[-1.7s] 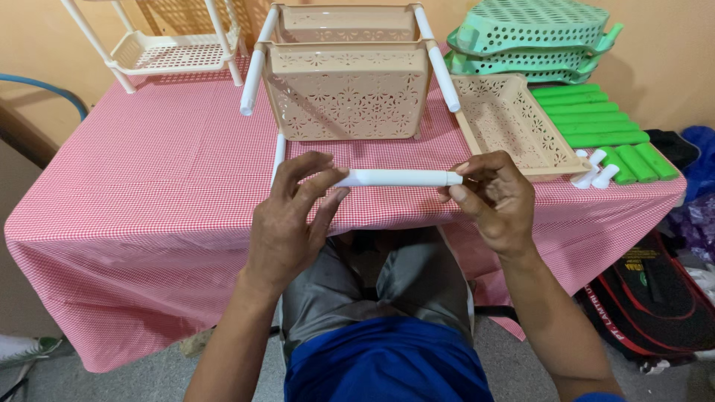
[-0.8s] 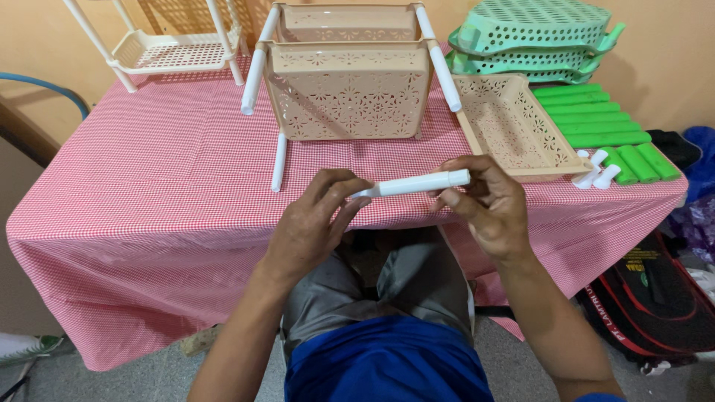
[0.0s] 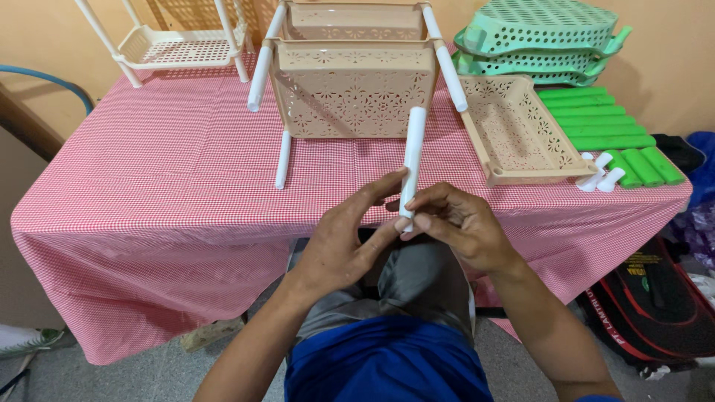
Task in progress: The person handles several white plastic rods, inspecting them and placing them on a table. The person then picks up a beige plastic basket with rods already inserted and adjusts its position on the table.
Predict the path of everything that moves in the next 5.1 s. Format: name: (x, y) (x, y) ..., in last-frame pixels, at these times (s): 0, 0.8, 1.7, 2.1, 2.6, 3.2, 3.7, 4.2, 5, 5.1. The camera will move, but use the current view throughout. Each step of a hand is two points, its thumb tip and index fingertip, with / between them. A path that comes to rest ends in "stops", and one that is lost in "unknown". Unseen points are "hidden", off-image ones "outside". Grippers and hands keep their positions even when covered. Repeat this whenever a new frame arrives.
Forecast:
white plastic rod: (411, 168) (412, 161) (406, 169) (408, 180) (400, 178) (314, 169) (90, 185) (29, 201) stops
left hand: (404, 226)/(402, 171) (414, 232)/(399, 169) (389, 203)/(391, 171) (384, 203)/(387, 176) (374, 195)/(371, 172) (281, 175)/(279, 152) (69, 195)/(37, 171) (8, 209)/outside (20, 212)/outside (19, 209)/outside
right hand: (421, 220)/(411, 206) (414, 214)/(410, 178) (415, 203)/(415, 173) (442, 179)/(437, 162) (441, 187)/(442, 170) (364, 190)/(361, 169) (151, 197)/(146, 177) (82, 203)/(78, 190) (77, 210)/(74, 188) (76, 209)/(72, 179)

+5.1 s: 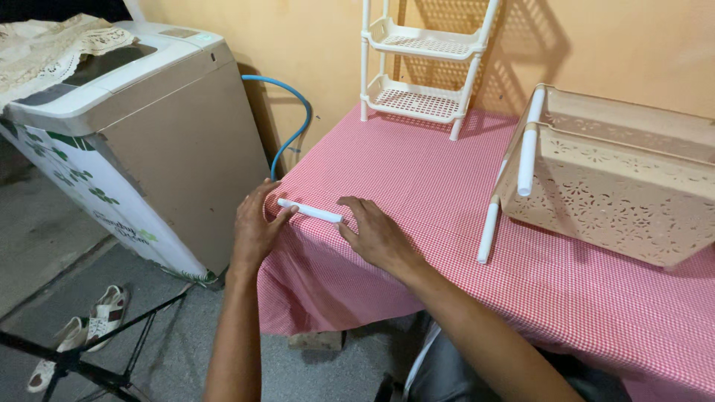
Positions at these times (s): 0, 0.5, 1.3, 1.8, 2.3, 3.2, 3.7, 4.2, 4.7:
white plastic rod: (309, 210) (327, 224) stops
white plastic rod: (488, 232) (488, 232) (488, 232) (488, 232) (492, 245) (490, 253) (548, 275) (661, 323) (681, 323)
left hand: (295, 208)/(276, 183) (351, 201)/(326, 162) (575, 256)/(536, 193) (540, 256)/(527, 218) (509, 247)/(510, 238) (532, 224)/(505, 203) (545, 273)/(544, 251) (650, 348)/(644, 318) (659, 341)/(668, 316)
right hand: (337, 228)/(342, 201) (372, 220)/(380, 177) (597, 307)/(650, 265) (556, 304)/(589, 264) (505, 295)/(516, 271) (494, 290)/(501, 278) (612, 332)/(610, 311) outside outside

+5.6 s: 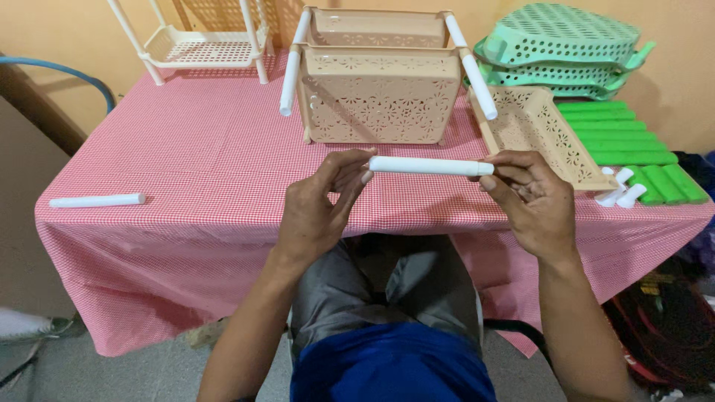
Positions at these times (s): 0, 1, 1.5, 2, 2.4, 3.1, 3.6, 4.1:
white plastic rod: (431, 166) (405, 178) (427, 181) (420, 188) (424, 190) (426, 189) (430, 163) (431, 167)
left hand: (369, 179)/(367, 157) (407, 206)/(390, 139) (419, 220)/(424, 170) (421, 215)/(430, 183) (422, 218)/(434, 187) (418, 209)/(419, 176) (427, 224)/(426, 161) (433, 235)/(429, 163)
right hand: (485, 181)/(491, 161) (429, 220)/(426, 193) (441, 202)/(428, 177) (434, 212)/(426, 181) (428, 211)/(420, 175) (422, 215)/(420, 190) (432, 206)/(428, 173) (436, 206)/(441, 157)

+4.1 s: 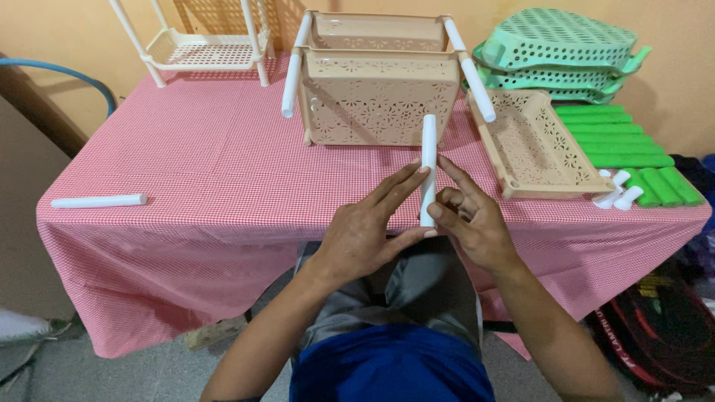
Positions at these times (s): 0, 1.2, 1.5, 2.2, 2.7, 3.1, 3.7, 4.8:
left hand: (430, 238)/(426, 166) (431, 237)/(428, 164) (429, 237)/(427, 167) (429, 233)/(430, 166) (441, 237)/(436, 163) (387, 273)/(396, 274) (377, 319)/(380, 312) (386, 290)/(391, 291)
right hand: (433, 209)/(439, 161) (431, 211)/(442, 155) (432, 211)/(443, 155) (430, 218)/(442, 154) (435, 215)/(445, 151) (439, 202)/(442, 146) (436, 202)/(441, 145) (431, 203)/(434, 148)

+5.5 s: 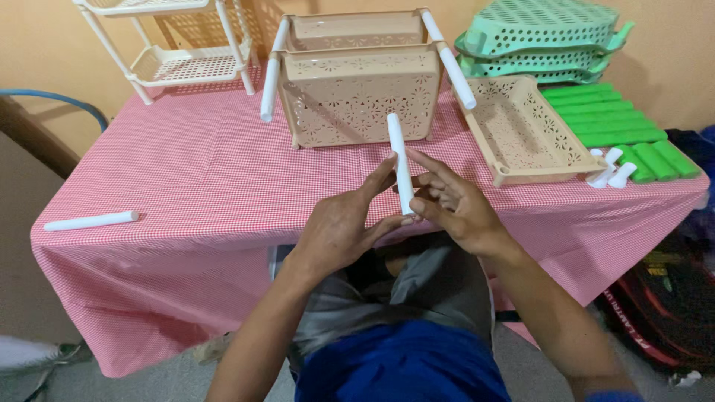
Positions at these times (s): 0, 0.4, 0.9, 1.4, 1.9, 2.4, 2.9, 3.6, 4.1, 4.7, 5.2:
left hand: (405, 223)/(390, 152) (405, 223)/(386, 149) (381, 194)/(379, 162) (348, 168)/(366, 159) (354, 170)/(348, 146) (346, 166)/(345, 139) (345, 165)/(344, 140) (347, 165)/(341, 138) (350, 168)/(345, 141) stops
right hand: (413, 206)/(411, 152) (412, 208)/(405, 162) (416, 195)/(416, 149) (435, 172)/(438, 151) (450, 164)/(449, 146) (458, 160)/(457, 145) (459, 160)/(458, 143) (454, 161)/(455, 141) (459, 158)/(453, 141) (454, 161)/(452, 139) (456, 160)/(451, 145)

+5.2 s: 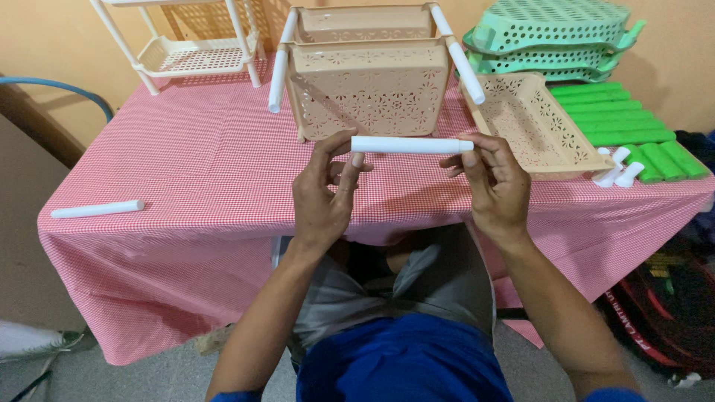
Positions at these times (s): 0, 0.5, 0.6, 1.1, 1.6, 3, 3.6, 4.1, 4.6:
white plastic rod: (412, 145) (413, 148) (417, 150) (412, 163) (413, 162) (414, 163) (421, 159) (412, 161) (410, 166)
left hand: (359, 157)/(352, 134) (361, 158)/(354, 135) (366, 160)/(359, 138) (391, 176)/(375, 123) (421, 206)/(418, 152) (406, 188)/(398, 143) (430, 225)/(415, 149) (425, 215)/(406, 150) (404, 190)/(404, 157)
right hand: (466, 153)/(461, 138) (469, 155)/(465, 145) (468, 158)/(466, 145) (474, 185)/(431, 161) (458, 185)/(425, 167) (417, 195)/(416, 166) (430, 182)/(431, 143) (430, 187)/(421, 151) (424, 182)/(415, 152)

